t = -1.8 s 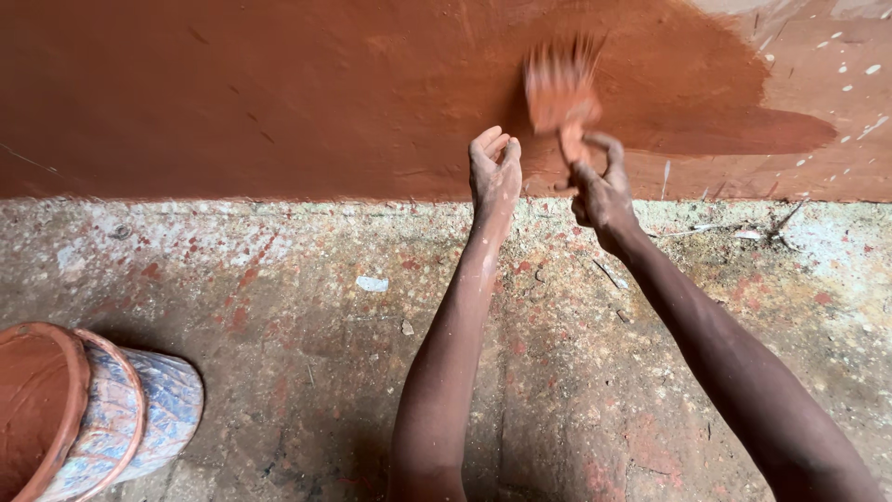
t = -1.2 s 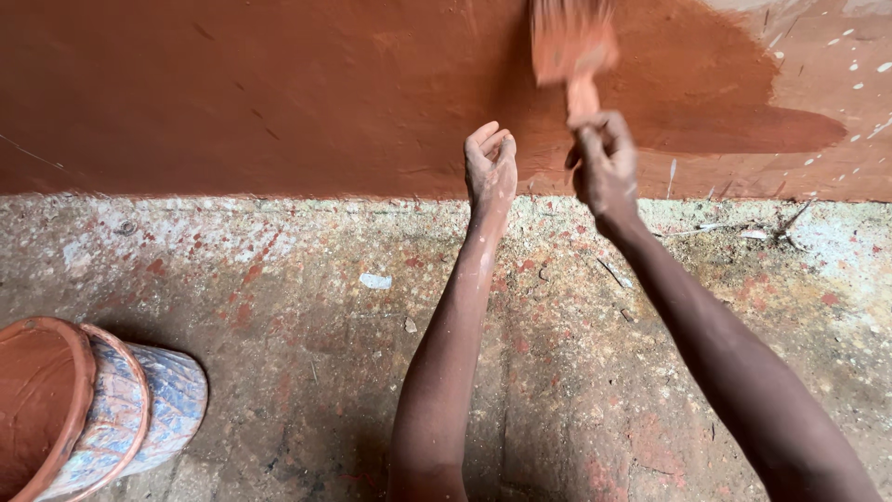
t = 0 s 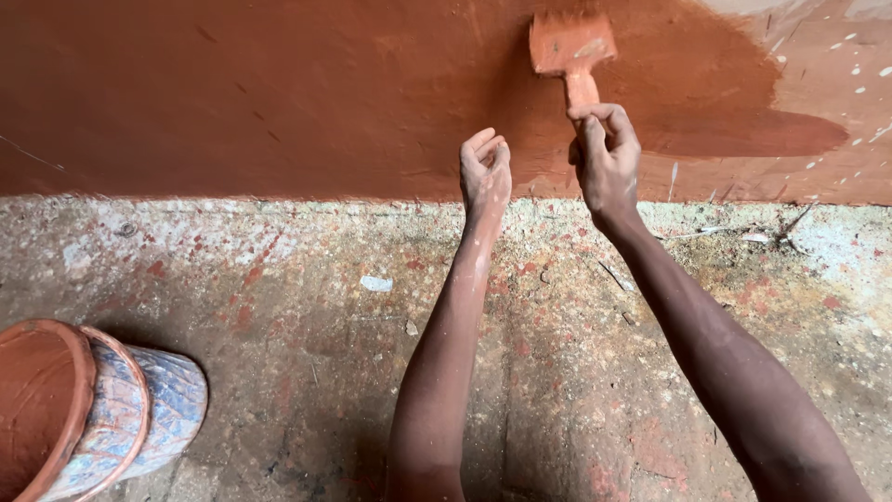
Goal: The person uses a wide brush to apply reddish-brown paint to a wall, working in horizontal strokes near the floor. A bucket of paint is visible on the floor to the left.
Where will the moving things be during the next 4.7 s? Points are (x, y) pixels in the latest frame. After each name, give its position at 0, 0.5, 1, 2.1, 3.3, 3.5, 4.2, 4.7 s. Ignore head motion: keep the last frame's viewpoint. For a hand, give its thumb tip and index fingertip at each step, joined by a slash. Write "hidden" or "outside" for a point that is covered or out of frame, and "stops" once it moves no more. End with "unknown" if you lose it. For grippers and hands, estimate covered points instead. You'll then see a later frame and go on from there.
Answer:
wide paint-covered brush: (574, 57) (601, 123) (606, 165) (668, 29) (706, 160) (681, 66) (749, 86) (780, 133)
left hand: (503, 145)/(489, 134) (518, 143)/(503, 132) (529, 144)/(515, 132) (528, 146)/(516, 132) (540, 146)/(530, 130) (544, 138)/(537, 120) (527, 133)/(520, 116) (542, 131)/(535, 116)
right hand: (590, 126)/(576, 130) (617, 161)/(611, 158) (621, 177)/(614, 183) (678, 111)/(667, 111) (713, 177)/(699, 173) (686, 132)/(666, 122) (722, 146)/(716, 124) (774, 169)/(766, 158)

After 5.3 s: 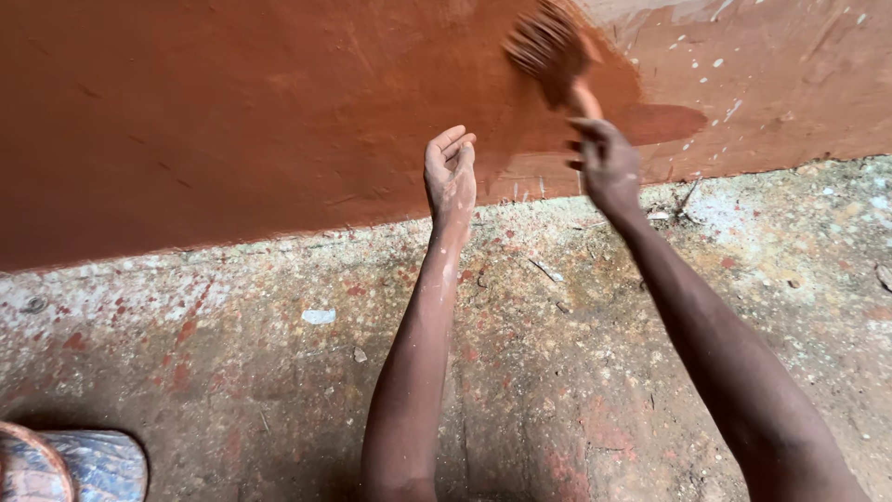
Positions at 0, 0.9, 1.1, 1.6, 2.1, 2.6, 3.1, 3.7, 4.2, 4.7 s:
wide paint-covered brush: (564, 70) (568, 92) (641, 158) (546, 73) (584, 93) (672, 168) (672, 129) (549, 152) (567, 138) (662, 143)
left hand: (465, 142)/(458, 129) (473, 148)/(466, 136) (461, 153)/(454, 141) (493, 153)/(485, 139) (471, 155)/(463, 142) (479, 161)/(471, 147) (503, 172)/(494, 158) (491, 182)/(481, 168) (484, 182)/(476, 168) (481, 181)/(472, 167)
right hand: (585, 135)/(572, 125) (595, 154)/(589, 133) (641, 179)/(639, 163) (579, 149)/(568, 133) (588, 153)/(584, 134) (665, 184)/(668, 176) (652, 169)/(671, 166) (587, 212)/(585, 178) (571, 195)/(581, 176) (642, 176)/(650, 170)

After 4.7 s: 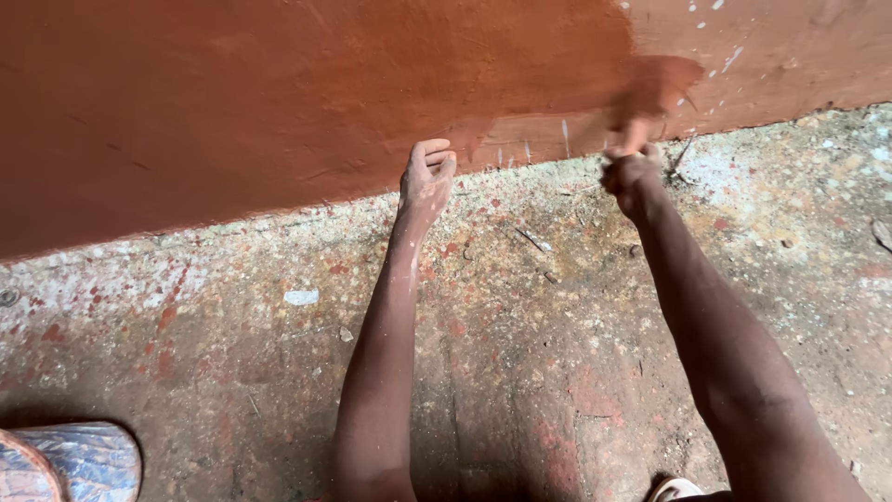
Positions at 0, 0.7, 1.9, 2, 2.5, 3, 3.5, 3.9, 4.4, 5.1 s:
wide paint-covered brush: (641, 109) (537, 128) (601, 110) (609, 119) (621, 108) (586, 117) (611, 93) (620, 109) (602, 107) (553, 81)
left hand: (451, 160)/(441, 145) (460, 161)/(452, 145) (467, 164)/(461, 149) (466, 165)/(460, 150) stops
right hand: (622, 145)/(631, 139) (583, 170)/(584, 146) (592, 151)/(600, 147) (593, 147)/(600, 146) (617, 151)/(619, 145) (581, 140)/(582, 140) (606, 136)/(613, 129) (614, 135)/(610, 144) (600, 138)/(600, 145) (589, 138)/(593, 129)

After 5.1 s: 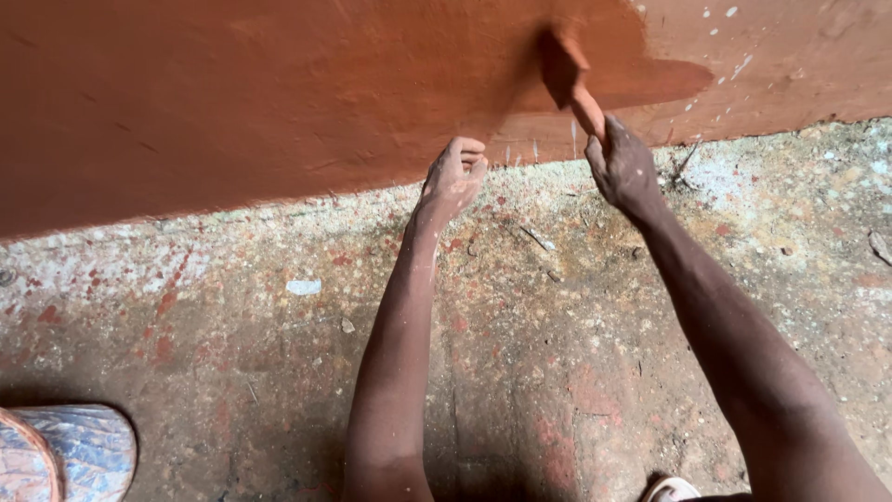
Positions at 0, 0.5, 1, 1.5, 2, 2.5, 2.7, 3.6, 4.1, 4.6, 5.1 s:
wide paint-covered brush: (570, 77) (534, 78) (578, 71) (580, 64) (591, 53) (557, 54) (611, 115) (517, 37) (590, 50) (595, 53) (614, 82)
right hand: (604, 136)/(608, 127) (591, 134)/(590, 129) (608, 132)/(613, 125) (621, 129)/(631, 116) (622, 130)/(633, 124) (601, 126)/(609, 118) (619, 137)/(616, 151) (567, 108)/(570, 98) (595, 96)/(599, 99) (614, 108)/(624, 102) (609, 100)/(602, 120)

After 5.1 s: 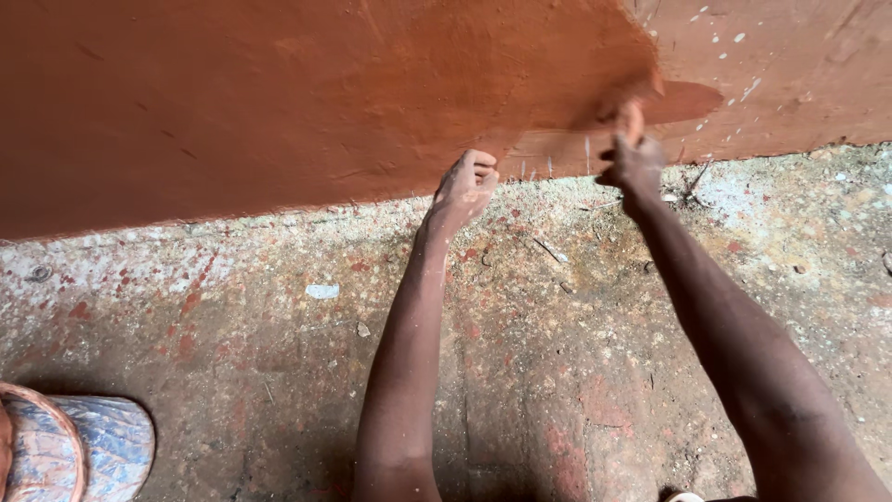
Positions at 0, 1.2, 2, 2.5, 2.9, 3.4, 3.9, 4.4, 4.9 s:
wide paint-covered brush: (631, 103) (423, 29) (436, 9) outside (409, 2) (458, 24) (584, 52) (537, 18) (590, 81)
left hand: (490, 178)/(490, 165) (429, 115)/(411, 102) (421, 97)/(403, 65) (430, 77)/(425, 59) (447, 83)/(416, 63) (472, 104)/(461, 76) (443, 101)/(432, 82) (448, 105)/(440, 87) (448, 107)/(443, 92)
right hand: (626, 121)/(618, 139) (490, 172)/(511, 128) (490, 175)/(508, 138) (481, 148)/(498, 112) (421, 96)/(434, 46) (494, 91)/(495, 59) (606, 111)/(598, 97) (565, 97)/(556, 86) (583, 101)/(574, 101)

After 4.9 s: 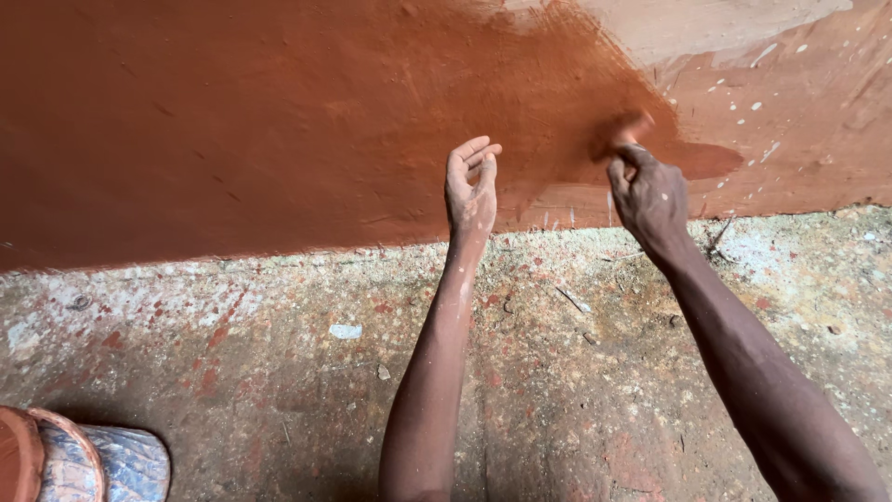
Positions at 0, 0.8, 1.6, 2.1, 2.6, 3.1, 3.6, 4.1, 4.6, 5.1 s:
wide paint-covered brush: (626, 134) (647, 161) (637, 142) (631, 130) (552, 93) (628, 135) (536, 156) (501, 184) (491, 178) (433, 132)
left hand: (490, 155)/(484, 140) (490, 160)/(485, 146) (498, 159)/(495, 146) (494, 157)/(493, 143) (512, 163)/(505, 149) (518, 175)/(503, 157) (502, 193)/(479, 184) (515, 205)/(507, 217) (494, 191)/(517, 218) (472, 168)/(443, 160)
right hand: (619, 152)/(609, 151) (646, 163)/(641, 162) (637, 161)/(624, 161) (633, 167)/(628, 163) (572, 166)/(563, 158) (617, 192)/(610, 183) (560, 226)/(544, 215) (540, 243)/(522, 213) (534, 237)/(537, 202) (532, 233)/(552, 189)

